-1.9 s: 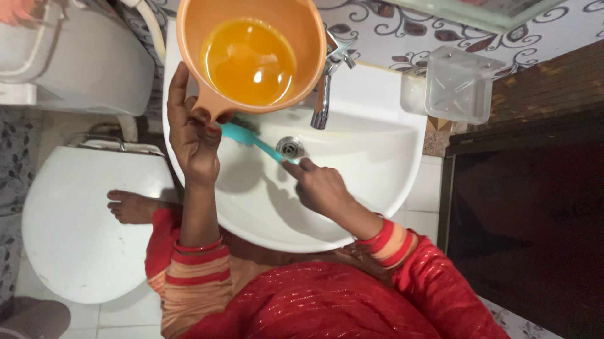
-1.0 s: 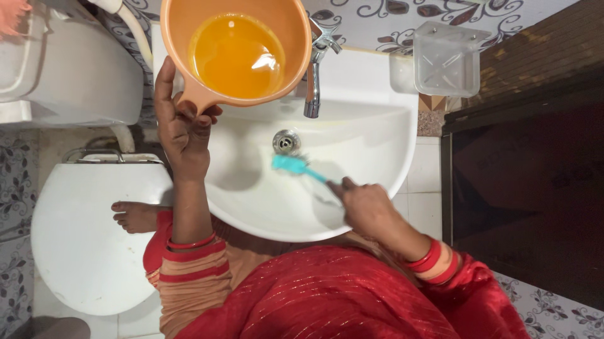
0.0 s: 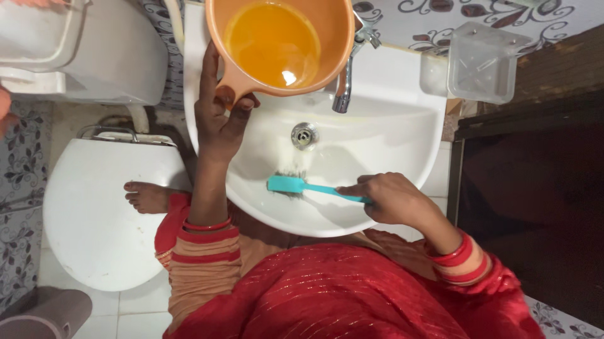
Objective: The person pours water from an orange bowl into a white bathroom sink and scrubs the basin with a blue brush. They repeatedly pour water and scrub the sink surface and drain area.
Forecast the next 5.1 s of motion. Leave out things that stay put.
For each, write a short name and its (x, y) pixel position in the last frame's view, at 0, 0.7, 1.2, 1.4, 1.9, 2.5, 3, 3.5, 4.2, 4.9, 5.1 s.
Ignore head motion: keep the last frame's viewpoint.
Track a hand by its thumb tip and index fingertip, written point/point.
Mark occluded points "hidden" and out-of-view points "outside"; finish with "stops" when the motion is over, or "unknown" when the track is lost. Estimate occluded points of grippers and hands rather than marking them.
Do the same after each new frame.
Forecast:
orange plastic mug: (279, 34) (280, 42) (266, 33) (263, 23) (259, 17) (265, 11) (273, 6) (281, 16) (270, 25) (273, 27) (269, 18)
turquoise scrub brush: (317, 188) (288, 149) (313, 148) (324, 168) (362, 163) (348, 163) (332, 189) (363, 155) (359, 164) (365, 159) (337, 192)
left hand: (250, 102)/(213, 50) (248, 110)/(214, 51) (232, 102)/(203, 47) (233, 104)/(200, 47) (229, 105)/(196, 49) (231, 105)/(204, 50) (235, 92)/(216, 59) (252, 92)/(236, 83) (251, 87)/(225, 72) (253, 88)/(223, 75) (252, 85)/(220, 80)
right hand: (375, 202)/(338, 189) (338, 177)/(310, 154) (346, 182)/(326, 156) (364, 207)/(341, 177) (359, 209)/(362, 177) (333, 191)/(341, 190) (332, 205)/(336, 201) (344, 190)/(349, 189) (351, 198)/(354, 195) (354, 195)/(357, 191) (348, 208)/(348, 199)

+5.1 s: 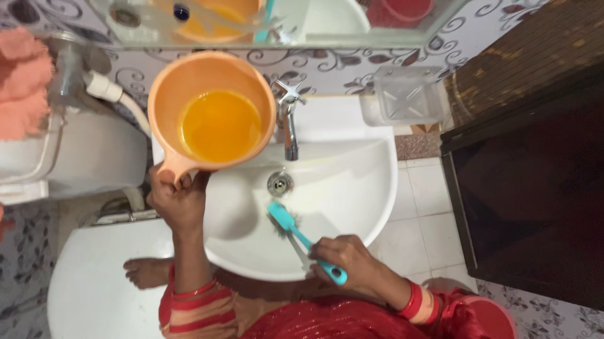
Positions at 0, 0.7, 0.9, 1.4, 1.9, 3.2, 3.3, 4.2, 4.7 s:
orange plastic mug: (212, 110) (217, 108) (217, 124) (212, 117) (208, 110) (211, 110) (210, 111) (206, 103) (207, 107)
turquoise scrub brush: (305, 241) (309, 236) (318, 215) (308, 242) (304, 224) (271, 248) (277, 216) (350, 180) (327, 180)
left hand: (209, 163)/(179, 167) (225, 173)/(154, 150) (209, 159)/(151, 146) (170, 139)/(152, 125) (155, 127)/(141, 108) (155, 120)/(153, 119) (156, 122)/(153, 121) (153, 123)/(137, 88) (155, 125)/(134, 91)
right hand: (318, 254)/(316, 246) (318, 261)/(320, 238) (319, 247)/(320, 228) (325, 250)/(318, 240) (318, 247)/(312, 235) (292, 263)/(280, 246) (292, 249)/(285, 232) (375, 206)/(361, 184) (359, 210)/(342, 184)

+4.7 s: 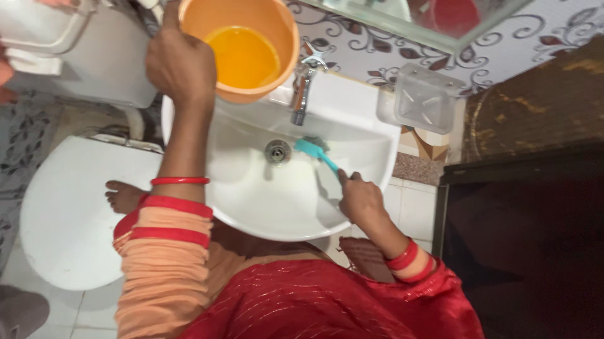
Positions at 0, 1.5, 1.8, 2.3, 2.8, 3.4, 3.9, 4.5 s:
orange plastic mug: (238, 42) (248, 50) (248, 48) (236, 46) (238, 50) (235, 49) (232, 44) (228, 41)
turquoise scrub brush: (328, 161) (283, 149) (353, 164) (299, 195) (285, 191) (254, 175) (254, 161) (317, 167)
left hand: (183, 41)/outside (190, 41)/(190, 38) (193, 42)/(192, 39) (182, 42)/(180, 39) (186, 45)/(174, 19) (188, 49)/(180, 4) (216, 50)/outside (231, 107)/outside
right hand: (350, 198)/(342, 169) (310, 182)/(302, 156) (376, 196)/(372, 169) (330, 216)/(318, 195) (319, 214)/(307, 195) (281, 204)/(276, 181) (271, 196)/(273, 175) (322, 199)/(326, 178)

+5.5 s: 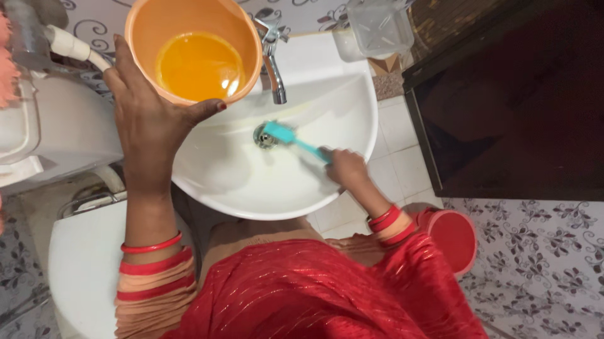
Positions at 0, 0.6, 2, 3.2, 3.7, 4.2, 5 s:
orange plastic mug: (193, 45) (193, 52) (188, 57) (212, 66) (214, 65) (216, 63) (208, 51)
turquoise scrub brush: (302, 144) (323, 160) (253, 175) (327, 127) (327, 146) (312, 172) (305, 137)
left hand: (224, 109)/(118, 45) (228, 109)/(122, 42) (223, 109)/(107, 45) (172, 87)/(142, 52) unknown
right hand: (329, 168)/(318, 150) (342, 183)/(343, 166) (285, 192)/(279, 173) (346, 154)/(343, 141) (350, 161)/(345, 151) (346, 171)/(338, 159) (322, 157)/(323, 148)

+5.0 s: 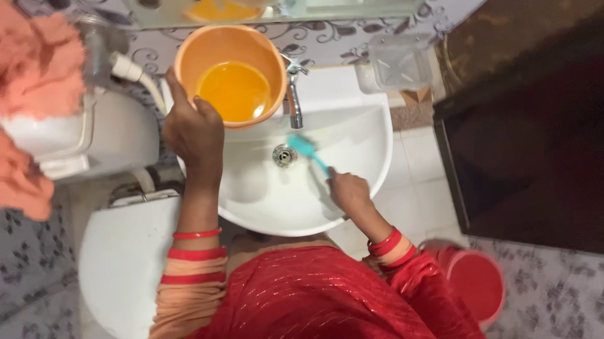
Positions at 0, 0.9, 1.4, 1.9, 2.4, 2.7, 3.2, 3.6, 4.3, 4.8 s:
orange plastic mug: (230, 76) (213, 72) (209, 70) (207, 70) (207, 74) (213, 76) (208, 70) (209, 70) stops
turquoise scrub brush: (316, 158) (340, 137) (278, 150) (294, 191) (288, 196) (245, 181) (303, 190) (314, 188) (279, 197) (279, 194)
left hand: (198, 100)/(165, 67) (226, 108)/(162, 60) (222, 101)/(150, 50) (221, 95)/(139, 46) (219, 95)/(142, 48) (222, 95)/(151, 51) (216, 97)/(155, 52) (217, 101)/(160, 58) (217, 99)/(169, 58) (217, 99)/(172, 59)
right hand: (331, 178)/(333, 170) (356, 153)/(365, 151) (300, 165)/(299, 151) (318, 193)/(316, 187) (313, 199)/(310, 193) (274, 198)/(270, 187) (334, 209)/(329, 191) (312, 218)/(318, 193) (268, 201)/(273, 202) (266, 206)/(271, 201)

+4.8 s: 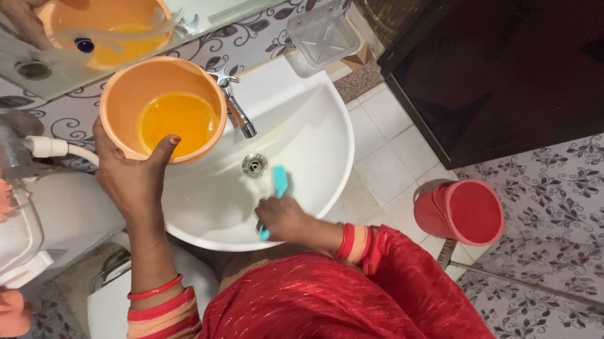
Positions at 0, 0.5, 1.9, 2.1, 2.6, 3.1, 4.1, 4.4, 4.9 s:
orange plastic mug: (163, 110) (158, 110) (155, 111) (158, 112) (155, 117) (153, 118) (159, 119) (163, 119) (156, 114)
turquoise scrub brush: (275, 201) (286, 156) (279, 202) (292, 175) (279, 196) (246, 220) (241, 194) (297, 192) (278, 202)
left hand: (179, 137)/(116, 115) (175, 140)/(110, 115) (175, 134)/(104, 114) (175, 135)/(105, 114) (171, 135)/(87, 115) (173, 136)/(82, 117) (174, 134)/(84, 115) (177, 134)/(91, 114) (170, 139)/(108, 115)
right hand: (266, 216)/(269, 210) (272, 194)/(277, 189) (276, 211)/(279, 207) (282, 204)/(286, 199) (288, 212)/(285, 207) (263, 228)/(261, 222) (272, 197)/(265, 188) (309, 183)/(301, 180) (273, 212)/(278, 207)

